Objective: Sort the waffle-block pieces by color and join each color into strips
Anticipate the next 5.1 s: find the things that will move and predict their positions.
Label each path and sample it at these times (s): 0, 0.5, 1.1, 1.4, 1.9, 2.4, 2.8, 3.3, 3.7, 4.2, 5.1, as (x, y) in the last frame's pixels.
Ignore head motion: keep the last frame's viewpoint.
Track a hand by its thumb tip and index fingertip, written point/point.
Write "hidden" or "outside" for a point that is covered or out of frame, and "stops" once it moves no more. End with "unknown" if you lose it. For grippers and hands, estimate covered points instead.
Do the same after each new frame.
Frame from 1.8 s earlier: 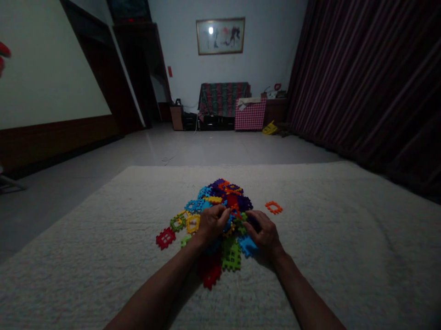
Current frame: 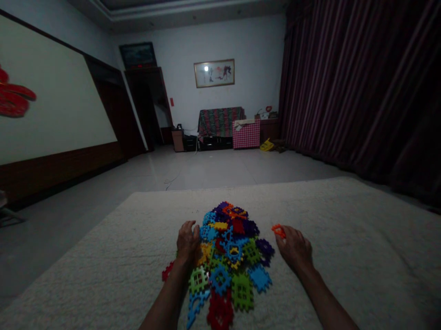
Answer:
orange waffle piece: (282, 234) (283, 234) (293, 240) stops
orange waffle frame: (236, 212) (236, 212) (236, 212) (236, 212) (236, 212) (235, 209) (228, 210) (225, 213) (224, 213) stops
left hand: (196, 226)/(197, 222) (200, 229)/(200, 226) (201, 229)/(202, 227) (202, 229)/(202, 225) (204, 228)/(206, 228) (203, 226)/(205, 232) (203, 227)/(205, 230) (201, 224)/(199, 220) (195, 223)/(197, 219) (187, 222)/(192, 221) (189, 221)/(195, 221)
right hand: (279, 234)/(279, 228) (281, 235)/(279, 229) (254, 223)/(253, 214) (240, 221)/(242, 214) (236, 227)/(237, 220) (234, 206)/(238, 202) (227, 210)/(229, 209) (226, 213)/(224, 212) (212, 227)/(214, 228) (220, 216)/(218, 217) (220, 221)/(223, 214)

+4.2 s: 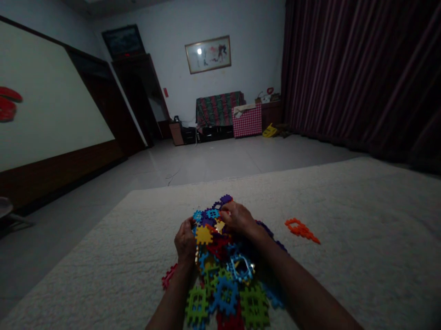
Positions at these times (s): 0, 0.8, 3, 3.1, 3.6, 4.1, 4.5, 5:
small orange waffle piece: hidden hidden (239, 219) (239, 218) (249, 207) hidden hidden hidden
orange waffle frame: hidden hidden (228, 221) (228, 221) (228, 221) (220, 223) (212, 225) (234, 209)
left hand: (186, 221)/(193, 219) (188, 221)/(196, 219) (191, 221)/(197, 221) (192, 221)/(197, 221) (192, 221)/(197, 221) (189, 220)/(196, 220) (197, 218)/(201, 222) (208, 229)/(211, 220)
right hand: (223, 212)/(222, 213) (224, 217)/(227, 209) (241, 219)/(239, 213) (240, 220)/(238, 215) (251, 212)/(247, 204) (255, 211)/(248, 205) (214, 227)/(212, 224) (236, 202)/(233, 200)

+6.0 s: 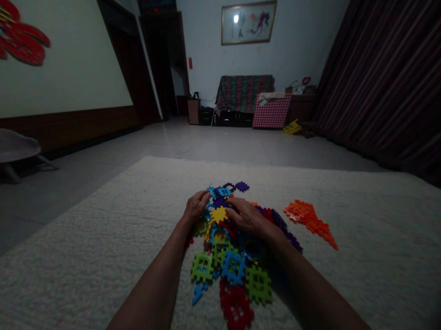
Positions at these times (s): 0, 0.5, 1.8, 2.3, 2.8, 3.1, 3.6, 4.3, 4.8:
orange waffle frame: hidden hidden hidden (229, 199) (228, 198) (252, 192) hidden hidden hidden
left hand: (208, 194)/(211, 192) (210, 194)/(211, 194) (209, 205)/(214, 202) (205, 202)/(210, 202) stops
right hand: (227, 209)/(224, 208) (211, 232)/(211, 220) (223, 211)/(223, 219) (231, 199)/(232, 197) (227, 200)/(229, 193) (255, 198)/(252, 188) (272, 198)/(263, 193) (258, 205)/(255, 200) (257, 206)/(253, 200)

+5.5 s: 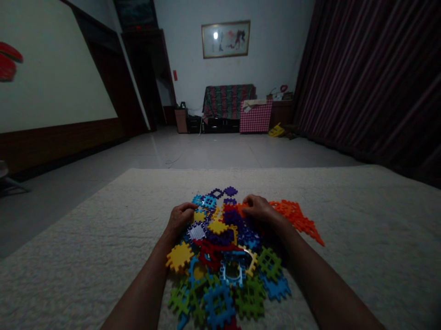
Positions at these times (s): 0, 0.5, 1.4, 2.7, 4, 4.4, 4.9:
pile of multicolored waffle blocks: (223, 257) (223, 257) (223, 257) (223, 257) (221, 259) (212, 258) (214, 260)
solid orange waffle square: (242, 210) (248, 193) (248, 206) hidden hidden hidden hidden
yellow waffle frame: hidden (236, 185) hidden (246, 206) stops
right hand: (244, 210)/(243, 206) (252, 191)/(252, 190) (245, 205)/(242, 204) unknown

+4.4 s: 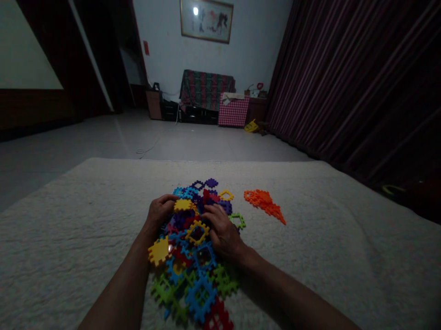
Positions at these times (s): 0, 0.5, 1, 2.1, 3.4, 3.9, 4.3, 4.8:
right hand: (215, 232)/(200, 218) (223, 217)/(208, 209) (227, 212)/(222, 205) (221, 213)/(215, 205) (202, 234)/(198, 223) (215, 214)/(209, 215) (213, 219)/(209, 219) (208, 226)/(202, 226)

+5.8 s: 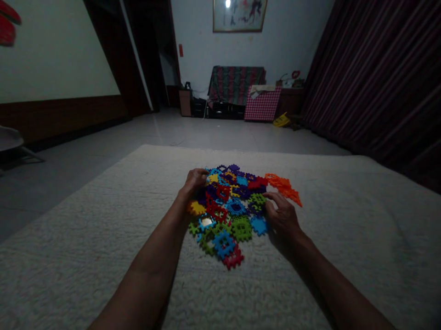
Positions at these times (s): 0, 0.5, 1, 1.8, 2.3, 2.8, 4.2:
orange waffle piece: hidden hidden hidden (221, 207) (226, 191) (285, 193) (284, 195)
left hand: (204, 177)/(210, 175) (222, 212)/(223, 210) (208, 209)/(215, 210) (206, 207)/(216, 205) stops
right hand: (266, 201)/(260, 196) (265, 212)/(260, 206) (231, 213)/(226, 208) (224, 213)/(223, 207) (234, 192)/(230, 189) (289, 189)/(290, 182) (247, 183)/(246, 186)

